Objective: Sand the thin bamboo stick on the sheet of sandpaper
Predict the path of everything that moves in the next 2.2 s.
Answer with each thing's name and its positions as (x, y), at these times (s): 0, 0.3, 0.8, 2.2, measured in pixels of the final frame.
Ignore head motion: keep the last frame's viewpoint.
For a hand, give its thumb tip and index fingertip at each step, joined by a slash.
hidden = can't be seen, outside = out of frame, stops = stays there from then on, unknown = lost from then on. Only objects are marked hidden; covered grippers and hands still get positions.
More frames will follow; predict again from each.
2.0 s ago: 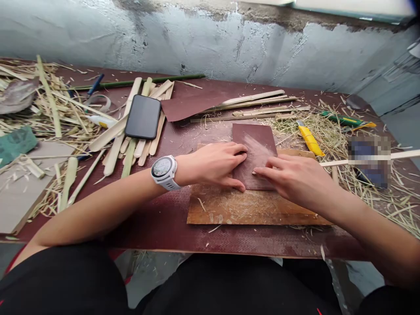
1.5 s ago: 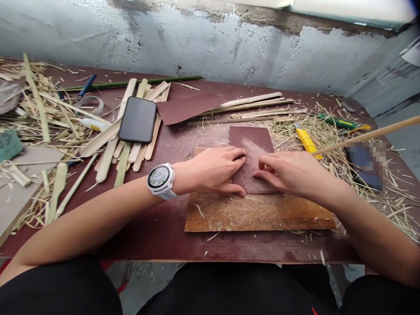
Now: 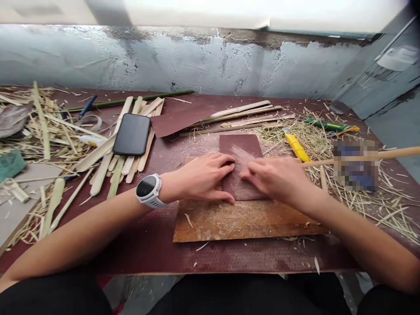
thin bamboo stick: (328, 162) (327, 160) (320, 165) (336, 156)
right hand: (244, 177)/(254, 178) (245, 176)/(257, 179) (239, 192)/(254, 193) (252, 172)/(266, 175)

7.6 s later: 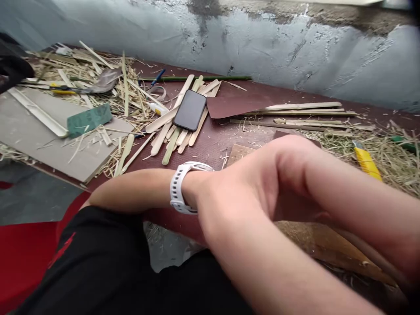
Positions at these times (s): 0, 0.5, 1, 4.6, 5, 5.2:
thin bamboo stick: hidden hidden (402, 203) (402, 199) outside outside

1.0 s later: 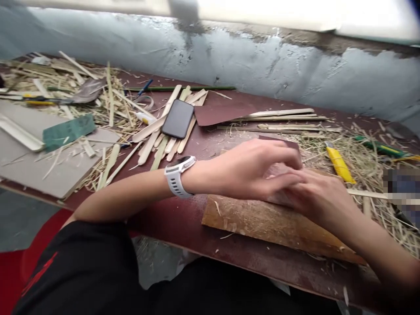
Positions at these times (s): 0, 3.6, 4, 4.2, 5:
thin bamboo stick: (364, 193) (361, 189) outside (408, 189) (383, 206)
left hand: (304, 183)/(306, 178) (293, 172)/(283, 181) (280, 177)/(279, 165) (272, 197)/(275, 164) (272, 199)/(273, 165)
right hand: (284, 187)/(274, 183) (323, 184)/(320, 159) (306, 178)/(295, 170) (303, 180)/(288, 173) (283, 190)/(268, 180)

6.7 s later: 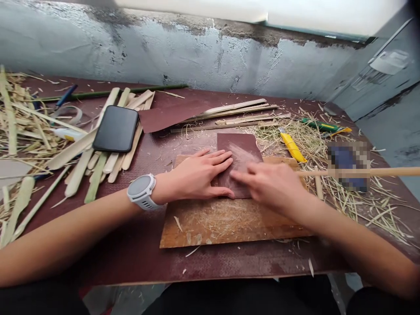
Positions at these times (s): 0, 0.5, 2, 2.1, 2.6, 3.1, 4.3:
thin bamboo stick: (329, 173) (316, 186) (305, 166) (303, 163) (302, 169) (308, 163) (305, 184)
right hand: (247, 181)/(235, 175) (246, 178)/(235, 173) (243, 176)/(232, 170) (243, 181)/(231, 175) (249, 177)/(235, 174) (253, 169)/(241, 165) (247, 179)/(234, 174)

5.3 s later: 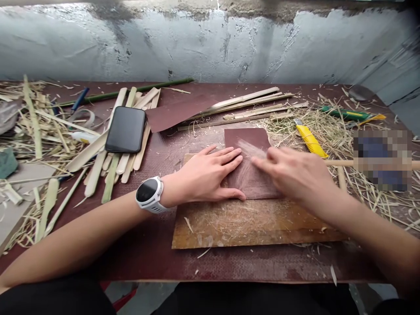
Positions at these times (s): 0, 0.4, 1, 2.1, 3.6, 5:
thin bamboo stick: (338, 163) (338, 170) (335, 171) (335, 170) (330, 184) (328, 180)
right hand: (270, 170)/(254, 165) (271, 172)/(257, 167) (259, 175)/(257, 175) (259, 175)/(256, 178) (259, 177)/(255, 178) (264, 180)/(249, 176)

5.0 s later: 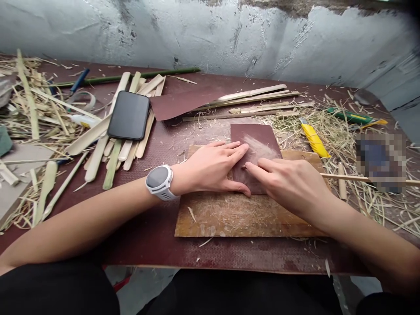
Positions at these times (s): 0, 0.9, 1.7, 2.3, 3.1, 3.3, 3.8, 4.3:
thin bamboo stick: (335, 177) (346, 177) (337, 182) (334, 182) (337, 184) (335, 181) (341, 182) (335, 182)
right hand: (269, 174)/(254, 170) (270, 173)/(258, 173) (259, 174)/(250, 169) (261, 175)/(249, 172) (267, 179)/(252, 176) (268, 178)/(252, 175) (270, 178)/(253, 176) (263, 178)/(252, 174)

